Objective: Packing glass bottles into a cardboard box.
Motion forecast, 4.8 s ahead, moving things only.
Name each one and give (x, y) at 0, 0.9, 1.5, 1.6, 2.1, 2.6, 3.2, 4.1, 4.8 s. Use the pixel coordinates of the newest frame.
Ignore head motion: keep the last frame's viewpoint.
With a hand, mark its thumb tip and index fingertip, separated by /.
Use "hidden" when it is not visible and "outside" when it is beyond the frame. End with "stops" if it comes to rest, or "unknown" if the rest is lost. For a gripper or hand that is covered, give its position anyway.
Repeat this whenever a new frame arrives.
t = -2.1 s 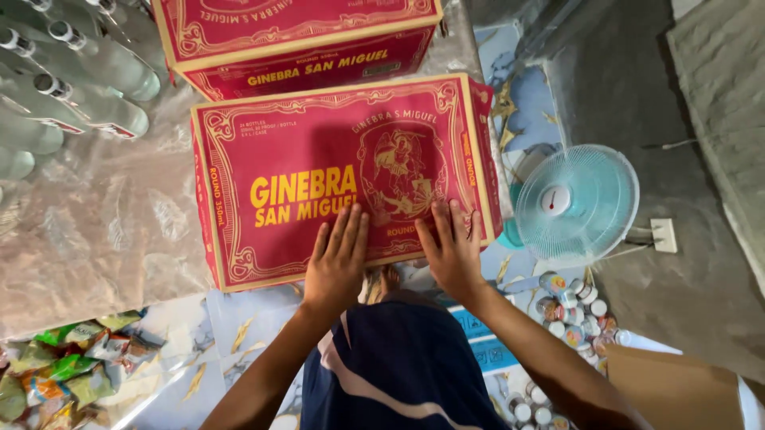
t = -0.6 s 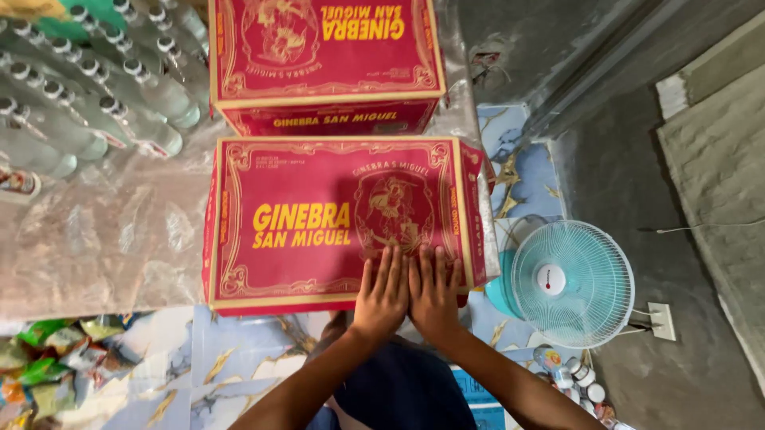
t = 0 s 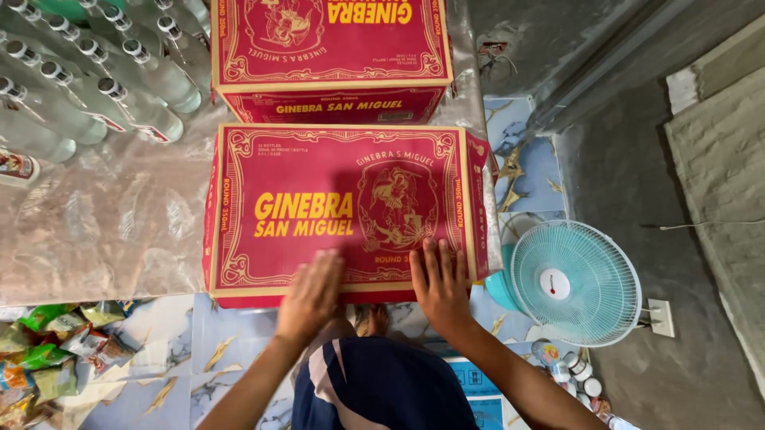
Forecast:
left hand: (325, 289)/(339, 258) (281, 286)/(284, 259) (276, 319)/(281, 262) (278, 321)/(270, 256) (263, 250)/(212, 235) (237, 236)/(243, 239) (226, 238)/(242, 238) (222, 237)/(239, 235) (235, 231)/(235, 222)
right hand: (420, 275)/(416, 250) (336, 287)/(333, 257) (342, 304)/(332, 260) (341, 305)/(331, 261) (342, 304)/(333, 264) (278, 309)/(264, 248) (210, 231)/(220, 227) (210, 203)/(224, 180) (215, 218)/(219, 184)

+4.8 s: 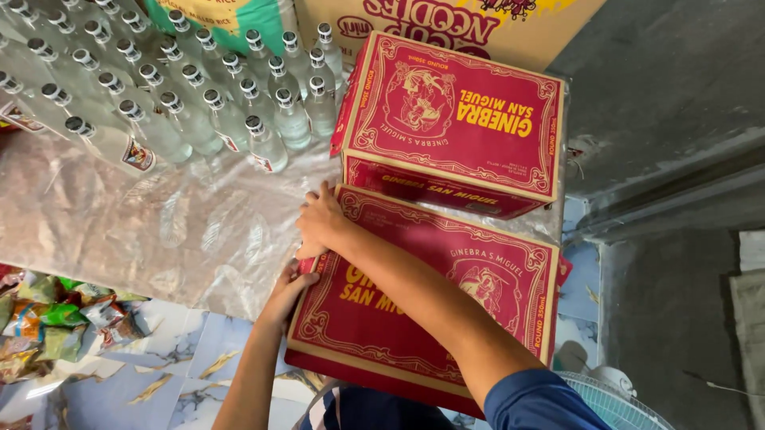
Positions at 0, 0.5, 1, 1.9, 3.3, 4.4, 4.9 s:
red Ginebra San Miguel cardboard box: (424, 293) (424, 298) (424, 297) (433, 292) (463, 311) (467, 291) (455, 299)
left hand: (314, 274)/(311, 262) (308, 275)/(312, 267) (305, 278)/(297, 269) (300, 265)/(283, 258) (274, 243)/(294, 212) (372, 242)/(335, 195) (342, 246)/(332, 213)
right hand: (301, 258)/(310, 225) (300, 261)/(299, 222) (296, 251)/(288, 212) (432, 381)/(421, 347) (555, 310)/(566, 288) (652, 228)/(676, 226) (645, 264)/(670, 262)

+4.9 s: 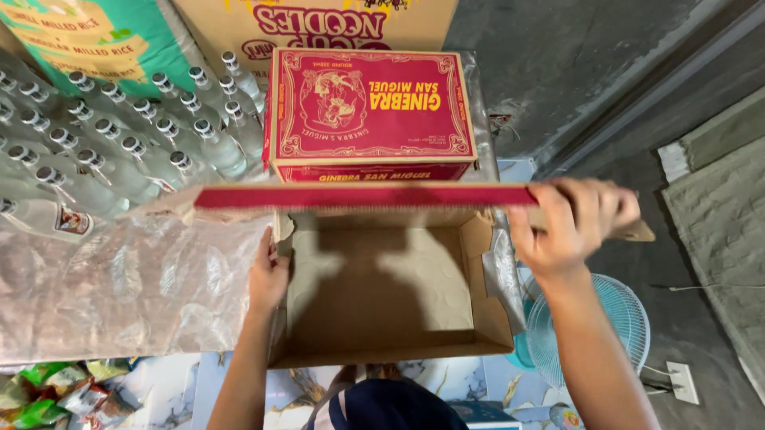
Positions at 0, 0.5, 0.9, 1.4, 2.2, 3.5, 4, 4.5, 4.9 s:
red Ginebra San Miguel cardboard box: (385, 277) (385, 280) (372, 281) (377, 282) (386, 283) (421, 296) (429, 296) stops
left hand: (282, 257)/(263, 228) (200, 287)/(231, 261) (175, 331)/(213, 292) (255, 336)/(248, 304) (286, 264)/(259, 272) (389, 186)/(375, 172) (433, 246)/(416, 203) (515, 370)/(492, 299) (546, 377)/(535, 316)
right hand: (512, 197)/(533, 189) (480, 344)/(496, 326) (433, 362)/(469, 304) (464, 311)/(503, 284) (462, 350)/(491, 326) (397, 201)/(403, 165) (400, 196)/(415, 172) (399, 196)/(416, 176) (402, 188)/(418, 171)

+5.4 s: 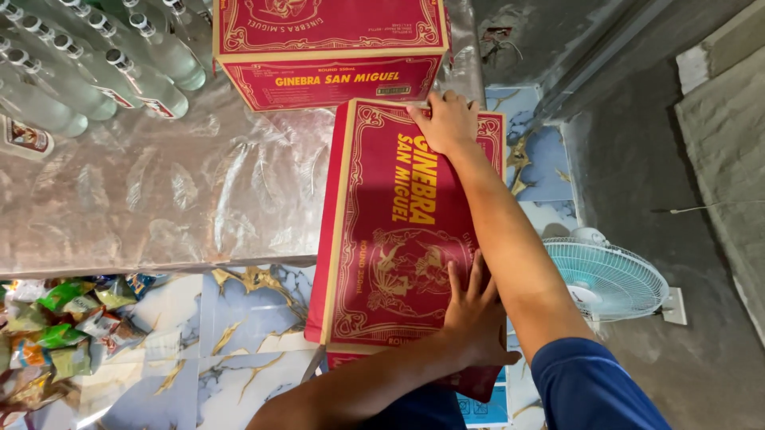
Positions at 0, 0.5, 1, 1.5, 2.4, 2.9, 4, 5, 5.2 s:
red Ginebra San Miguel cardboard box: (409, 236) (412, 232) (416, 231) (387, 219) (349, 200) (335, 197) (332, 183) (338, 206) (337, 215)
left hand: (519, 359)/(522, 278) (527, 345)/(523, 275) (483, 366)/(505, 296) (403, 365)/(427, 296) (287, 250)/(224, 218) (243, 203)/(206, 169) (196, 161)/(197, 161) (56, 206)/(83, 193) (65, 254)/(100, 241)
right hand: (409, 107)/(431, 100) (420, 101)/(442, 95) (458, 98)/(476, 102) (472, 109)/(490, 121) (471, 125)/(487, 143) (460, 148)/(470, 164) (461, 155)/(474, 161) (607, 234)/(621, 203) (601, 261)/(610, 231)

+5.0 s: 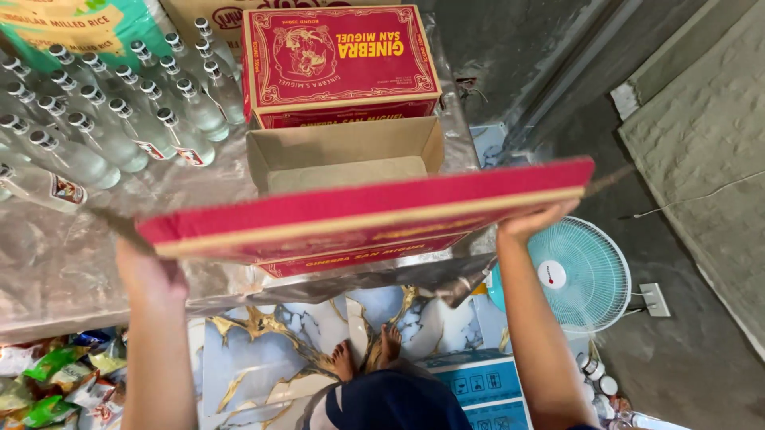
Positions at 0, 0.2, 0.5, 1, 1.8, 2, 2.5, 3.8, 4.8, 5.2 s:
red Ginebra San Miguel cardboard box: (355, 201) (353, 210) (349, 224) (357, 231) (353, 231) (351, 229) (350, 226) (347, 208) (352, 197) (350, 189)
left hand: (120, 223)/(139, 215) (125, 263)/(151, 255) (151, 309)/(178, 276) (180, 308)/(189, 271) (190, 332)/(185, 289) (200, 334)/(186, 286) (211, 320)/(213, 298) (209, 260)/(231, 269) (260, 217)/(254, 219) (251, 232)/(247, 229)
right hand: (561, 199)/(566, 177) (563, 225)/(565, 205) (559, 225)/(555, 213) (560, 243)/(533, 219) (534, 277)/(514, 241) (523, 286)/(509, 237) (497, 284)/(504, 232) (479, 213)/(468, 222) (459, 214)/(469, 180) (455, 214)/(458, 186)

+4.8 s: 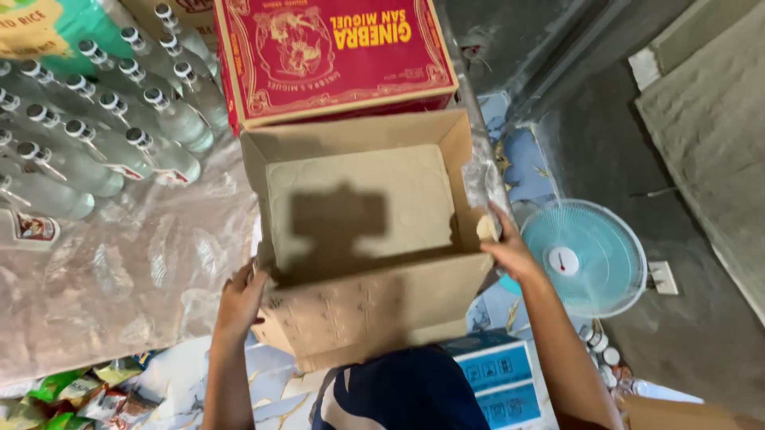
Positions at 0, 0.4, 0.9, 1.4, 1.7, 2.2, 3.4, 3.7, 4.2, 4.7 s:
red Ginebra San Miguel cardboard box: (365, 233) (361, 219) (356, 218) (360, 239) (367, 257) (373, 256) (371, 246) stops
left hand: (264, 270)/(256, 264) (255, 280)/(249, 269) (257, 271)/(241, 225) (261, 283)/(242, 238) (271, 304)/(258, 262) (408, 260)/(420, 237) (475, 194)/(474, 194) (486, 165)/(463, 156) (475, 153)/(456, 164) (476, 146)/(458, 156)
right hand: (485, 245)/(494, 203) (479, 244)/(482, 210) (465, 215)/(464, 204) (470, 238)/(463, 202) (474, 261)/(463, 220) (490, 262)/(474, 228) (484, 251)/(472, 225) (482, 255)/(471, 229) (449, 186)/(462, 159) (459, 192)/(461, 180)

